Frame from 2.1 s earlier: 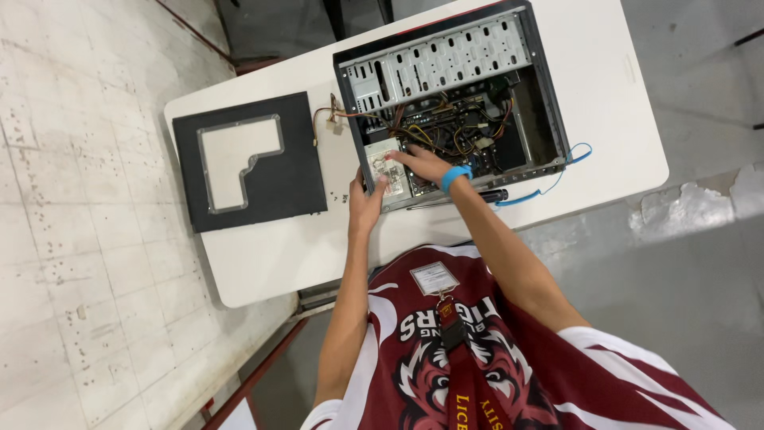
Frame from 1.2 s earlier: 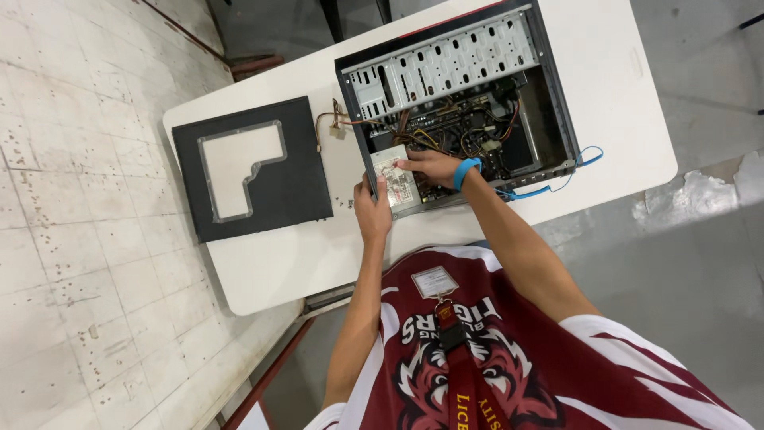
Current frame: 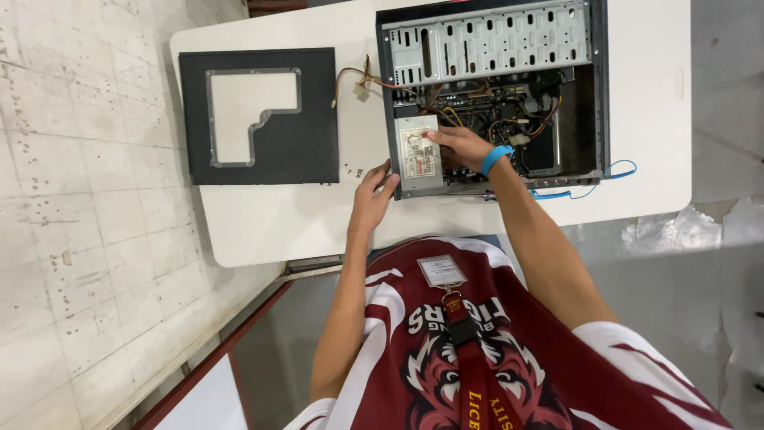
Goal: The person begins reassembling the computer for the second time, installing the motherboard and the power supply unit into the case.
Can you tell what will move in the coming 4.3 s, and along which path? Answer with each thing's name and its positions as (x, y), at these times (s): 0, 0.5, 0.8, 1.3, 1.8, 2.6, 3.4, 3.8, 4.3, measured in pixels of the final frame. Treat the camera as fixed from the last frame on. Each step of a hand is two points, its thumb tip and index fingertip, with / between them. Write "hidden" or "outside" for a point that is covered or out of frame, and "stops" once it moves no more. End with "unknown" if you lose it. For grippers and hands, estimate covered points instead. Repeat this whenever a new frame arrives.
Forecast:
left hand: (395, 172)/(389, 162) (396, 174)/(389, 162) (398, 174)/(390, 161) (352, 174)/(355, 169) (366, 171)/(360, 164) (350, 164)/(351, 163) (398, 204)/(394, 200) (406, 196)/(400, 194) (406, 200)/(403, 199)

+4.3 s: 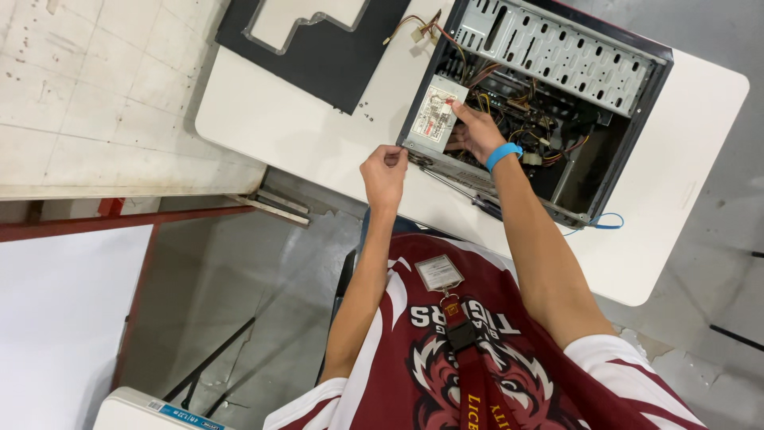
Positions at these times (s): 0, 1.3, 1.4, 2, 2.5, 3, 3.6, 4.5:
left hand: (404, 152)/(401, 150) (406, 153)/(401, 150) (407, 152)/(400, 150) (405, 154)/(400, 154) (403, 155)/(403, 155) (401, 156)/(402, 156) (402, 152)/(399, 152) (380, 127)/(383, 125)

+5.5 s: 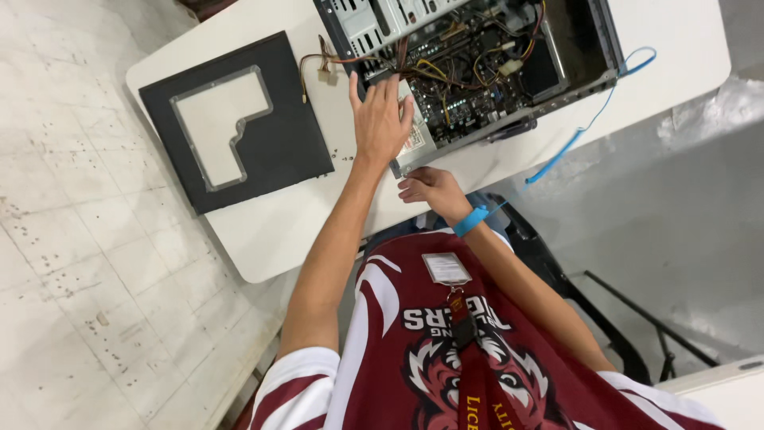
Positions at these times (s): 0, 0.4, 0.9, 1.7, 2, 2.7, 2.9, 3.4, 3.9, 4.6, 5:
long screwdriver with dark handle: (492, 139) (492, 139) (492, 139) (466, 230) (459, 229) (447, 234) (444, 236) (442, 237) (439, 238) (446, 234) (449, 239)
left hand: (412, 92)/(401, 75) (417, 90)/(402, 98) (418, 92)/(403, 89) (421, 90)/(405, 87) (419, 87)/(405, 97) (418, 87)/(406, 93) (419, 87)/(406, 93) (418, 88)/(403, 86) (419, 87)/(404, 86) (418, 91)/(404, 86) (421, 90)/(406, 95)
right hand: (407, 177)/(403, 177) (405, 176)/(405, 177) (515, 153)/(523, 136) (472, 250)/(476, 241) (467, 249)/(469, 242) (451, 258)/(455, 254) (453, 247)/(444, 261) (453, 246)/(445, 254) (443, 257)/(442, 244) (468, 257)/(463, 263) (462, 268)/(464, 270)

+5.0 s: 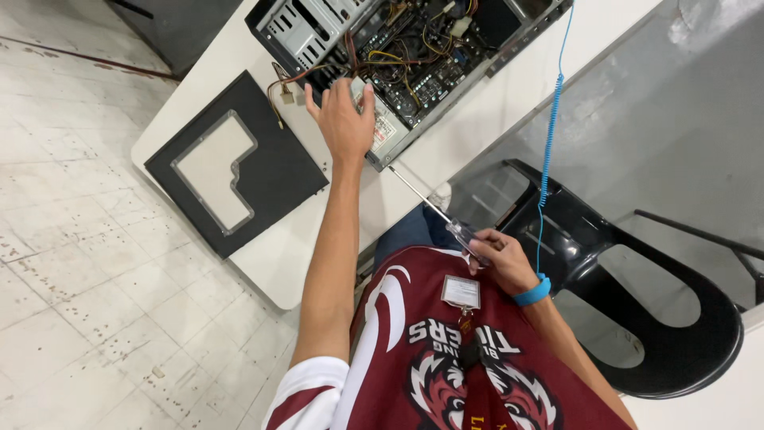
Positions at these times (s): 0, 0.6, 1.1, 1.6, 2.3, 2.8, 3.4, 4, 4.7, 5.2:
right hand: (470, 243)/(474, 244) (474, 231)/(451, 245) (478, 227)/(466, 236) (481, 223)/(467, 243) (478, 225)/(465, 252) (479, 228)/(468, 258) (469, 255)/(484, 227) (476, 244)/(473, 249) (483, 230)/(468, 245) (483, 227)/(473, 248)

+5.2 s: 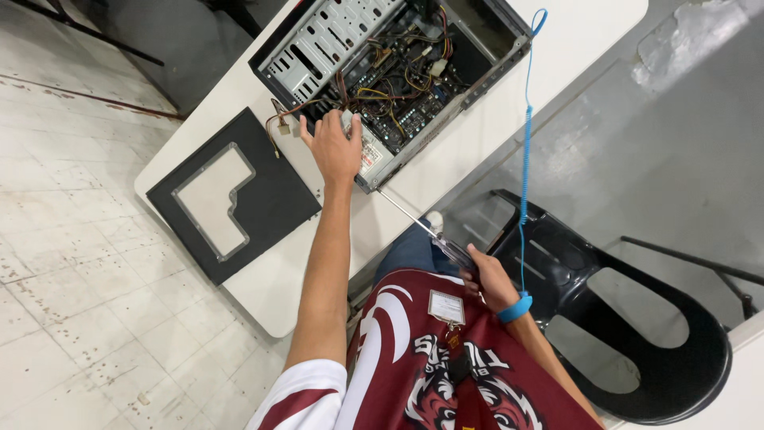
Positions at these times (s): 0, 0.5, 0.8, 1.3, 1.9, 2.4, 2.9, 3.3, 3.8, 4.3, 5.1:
left hand: (356, 114)/(343, 118) (354, 113)/(343, 118) (355, 113)/(343, 118) (353, 112)/(343, 117) (443, 251)/(438, 233) (453, 242)/(450, 238) (449, 238)/(449, 235) (448, 243)/(441, 245) (348, 125)/(336, 105) stops
right hand: (467, 243)/(458, 264) (472, 245)/(466, 258) (480, 245)/(463, 275) (474, 243)/(465, 239) (467, 248)/(454, 287) (458, 270)/(459, 266) (457, 266)/(459, 263) (450, 265)/(452, 260) (447, 265)/(448, 265) (447, 263)/(447, 258) (453, 258)/(450, 253)

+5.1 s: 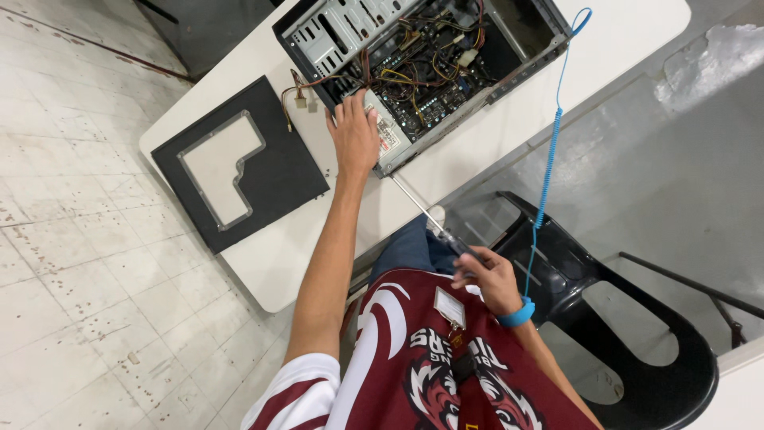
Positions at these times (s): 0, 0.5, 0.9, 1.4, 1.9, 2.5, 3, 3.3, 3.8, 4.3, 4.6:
right hand: (461, 257)/(458, 251) (458, 262)/(462, 254) (471, 243)/(466, 257) (472, 243)/(454, 267) (464, 242)/(450, 271) (440, 282)/(451, 250) (467, 242)/(461, 258) (453, 261)/(461, 243) (466, 242)/(449, 259) (457, 259)/(461, 250) (466, 241)/(453, 274)

